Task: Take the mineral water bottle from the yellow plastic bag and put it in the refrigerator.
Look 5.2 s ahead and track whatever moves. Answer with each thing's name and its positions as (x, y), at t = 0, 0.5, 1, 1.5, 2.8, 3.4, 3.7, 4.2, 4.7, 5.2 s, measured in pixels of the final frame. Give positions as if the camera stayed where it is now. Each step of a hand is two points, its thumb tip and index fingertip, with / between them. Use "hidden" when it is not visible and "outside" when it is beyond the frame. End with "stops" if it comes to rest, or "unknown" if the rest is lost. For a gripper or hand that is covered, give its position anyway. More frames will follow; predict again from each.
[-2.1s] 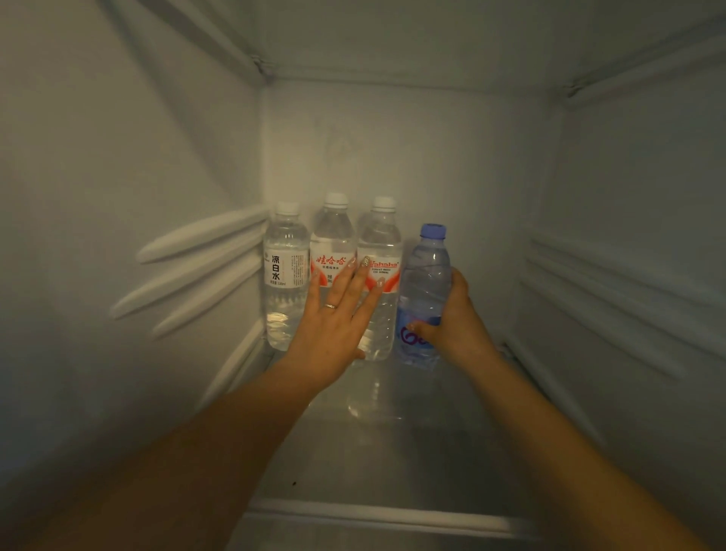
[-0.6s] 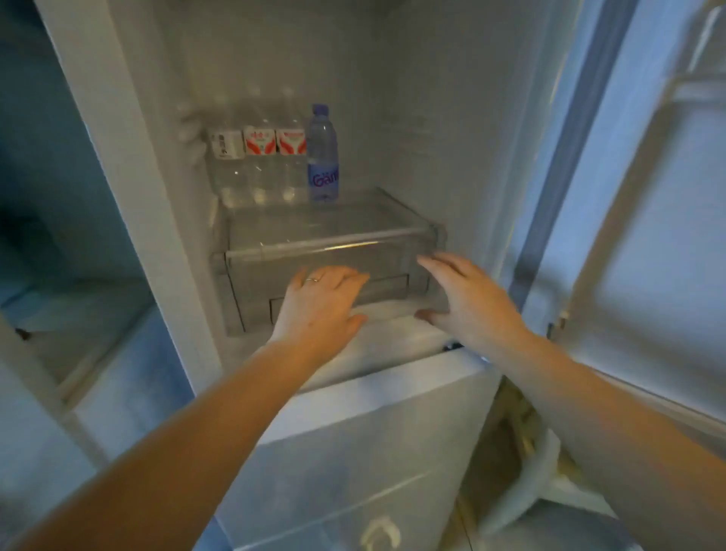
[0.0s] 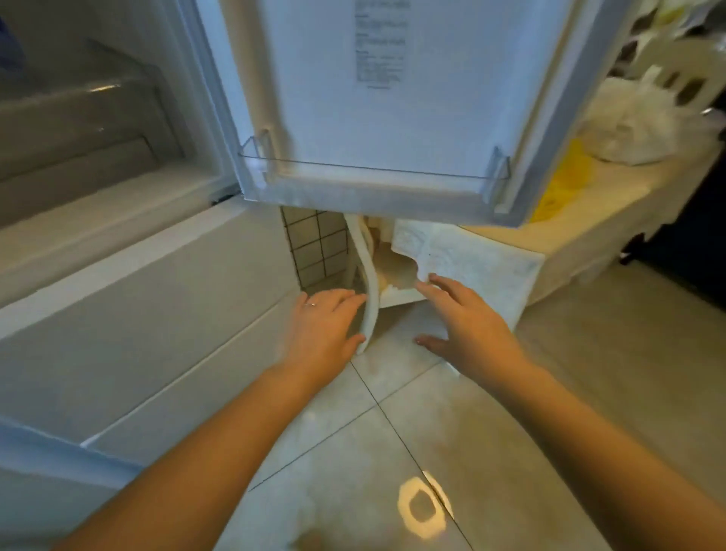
blue-capped Ganten water bottle: hidden (522, 159) (522, 159) (522, 159) (522, 159) (512, 170) (514, 166) (521, 155) (518, 155) (523, 150)
yellow plastic bag: (564, 180) (564, 180) (564, 180) (564, 180) (564, 180) (523, 150) (513, 161) (493, 181) stops
left hand: (363, 335)/(362, 292) (588, 355)/(580, 320) (576, 230)/(570, 207) (536, 192)/(529, 170) (542, 208)/(525, 183) (535, 175)/(507, 171) (532, 173)/(501, 169) (547, 176)/(525, 177) (539, 192)/(510, 184) (546, 184)/(516, 180)
right hand: (413, 339)/(415, 278) (654, 373)/(655, 318) (617, 238)/(610, 202) (568, 171)/(553, 148) (557, 180)/(533, 168) (517, 179)/(491, 170) (519, 175)/(493, 164) (526, 162)/(502, 151) (519, 172)/(494, 159) (524, 167)/(501, 152)

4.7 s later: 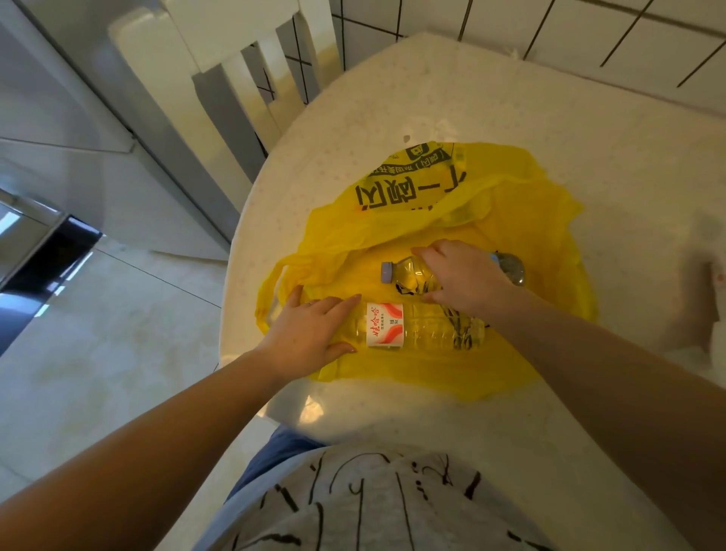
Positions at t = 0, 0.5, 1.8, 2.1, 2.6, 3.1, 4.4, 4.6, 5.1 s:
blue-capped Ganten water bottle: (454, 273) (461, 275) (538, 267) (526, 265) (425, 283) outside outside outside outside
white-capped water bottle with red label: (405, 326) (405, 334) (498, 297) (489, 308) (296, 311) outside outside outside outside
left hand: (356, 345)/(357, 291) (377, 350)/(373, 296) (520, 303)/(498, 203) (501, 327)/(482, 261) (333, 313)/(294, 238) outside outside outside outside
right hand: (416, 294)/(413, 239) (427, 298)/(427, 240) (510, 282)/(551, 242) (503, 280)/(542, 237) (411, 287)/(447, 218) outside outside outside outside

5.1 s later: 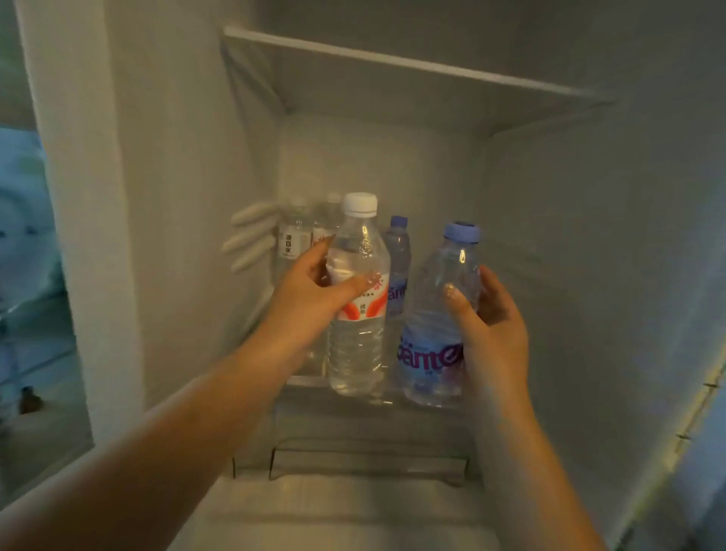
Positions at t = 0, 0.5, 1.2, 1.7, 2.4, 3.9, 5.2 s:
blue-capped Ganten water bottle: (440, 318) (433, 299) (434, 290) (427, 273) (426, 272) (426, 272) hidden
white-capped water bottle with red label: (357, 298) (378, 280) (378, 277) (378, 273) (357, 274) (292, 251) hidden
left hand: (372, 278)/(355, 237) (393, 265)/(376, 237) (388, 316)/(370, 285) (386, 311)/(370, 282) (366, 312)/(353, 280) (305, 290)/(305, 269) unknown
right hand: (445, 291)/(466, 267) (431, 276)/(446, 259) (420, 306)/(438, 285) (407, 288)/(431, 268) (355, 289)/(361, 264) (311, 285)/(331, 253) unknown

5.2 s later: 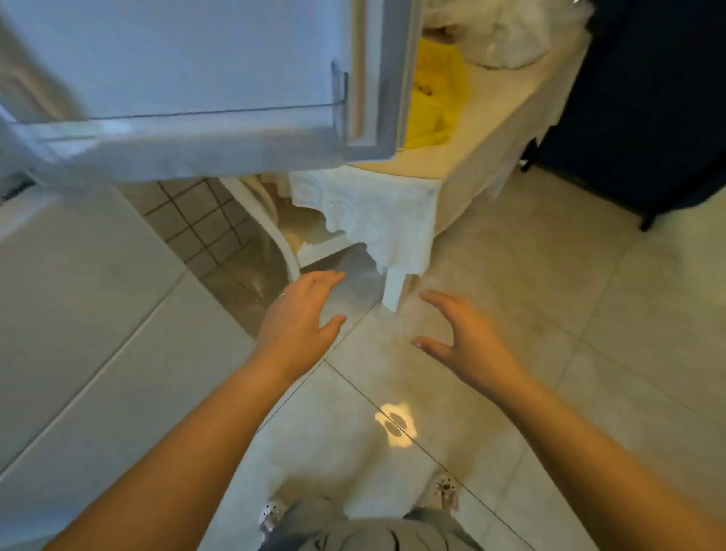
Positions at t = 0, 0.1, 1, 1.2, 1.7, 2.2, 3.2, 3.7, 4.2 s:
yellow plastic bag: (433, 93) (433, 93) (433, 93) (433, 93) (433, 93) (404, 93) (396, 94) (384, 105) (383, 104)
left hand: (345, 314)/(341, 271) (414, 311)/(409, 271) (469, 135)/(462, 114) (453, 106)/(442, 89) (432, 62)/(412, 45) (404, 99)/(381, 74) (349, 73)/(353, 58) (329, 64)/(311, 67) (313, 81)/(309, 71)
right hand: (410, 340)/(417, 290) (470, 344)/(477, 297) (515, 147)/(508, 122) (490, 110)/(480, 89) (449, 50)/(430, 30) (404, 77)/(387, 69) (354, 44)/(355, 50) (332, 50)/(317, 52) (329, 46)/(319, 52)

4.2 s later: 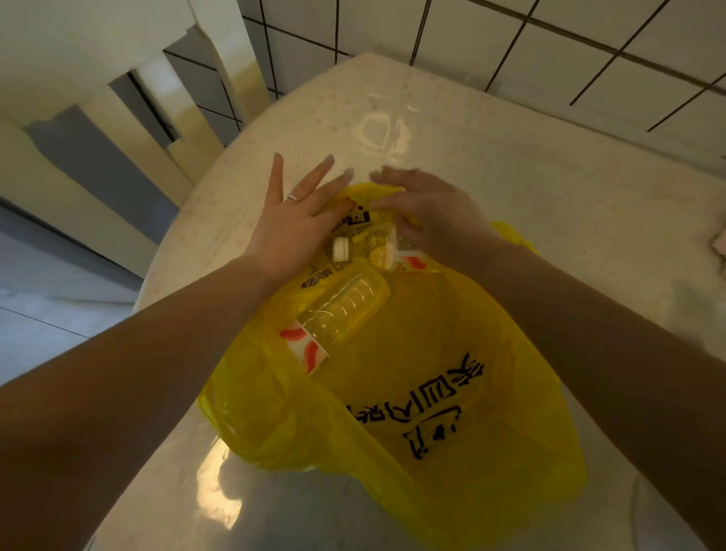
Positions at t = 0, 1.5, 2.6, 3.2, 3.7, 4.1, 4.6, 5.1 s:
white-capped water bottle with red label: (403, 249) (458, 275) (513, 377) stops
white-capped water bottle with red label: (315, 337) (315, 337) hidden (305, 346) (305, 349) (333, 303) (384, 361) (380, 360)
yellow plastic bag: (397, 364) (385, 372) (385, 372) (389, 384) (385, 395) (368, 432) stops
left hand: (327, 220)/(347, 200) (444, 318)/(437, 227) (382, 381)/(353, 295) (252, 412)/(251, 348) (220, 426)/(222, 368) (294, 425)/(228, 315) (400, 428)/(373, 324) (400, 435)/(374, 334)
right hand: (396, 213)/(370, 202) (439, 303)/(470, 219) (479, 481)/(589, 405) (306, 385)/(268, 330) (302, 377)/(262, 329) (305, 362)/(338, 278) (358, 445)/(387, 364) (469, 410)/(536, 324)

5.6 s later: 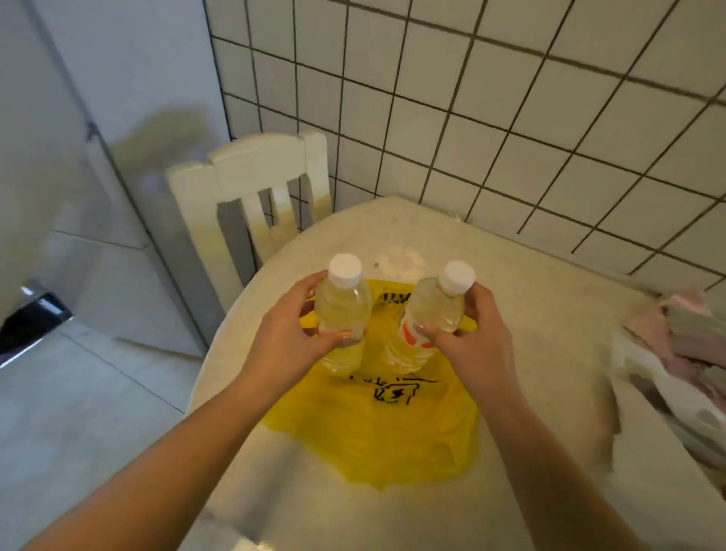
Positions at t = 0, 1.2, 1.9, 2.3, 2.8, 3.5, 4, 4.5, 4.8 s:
white-capped water bottle with red label: (429, 318) outside outside outside outside outside outside outside outside
white-capped water bottle with red label: (341, 316) outside outside outside outside outside outside outside outside
left hand: (359, 334)/(333, 271) outside outside outside outside outside outside outside outside
right hand: (418, 325)/(455, 275) outside outside outside outside outside outside outside outside

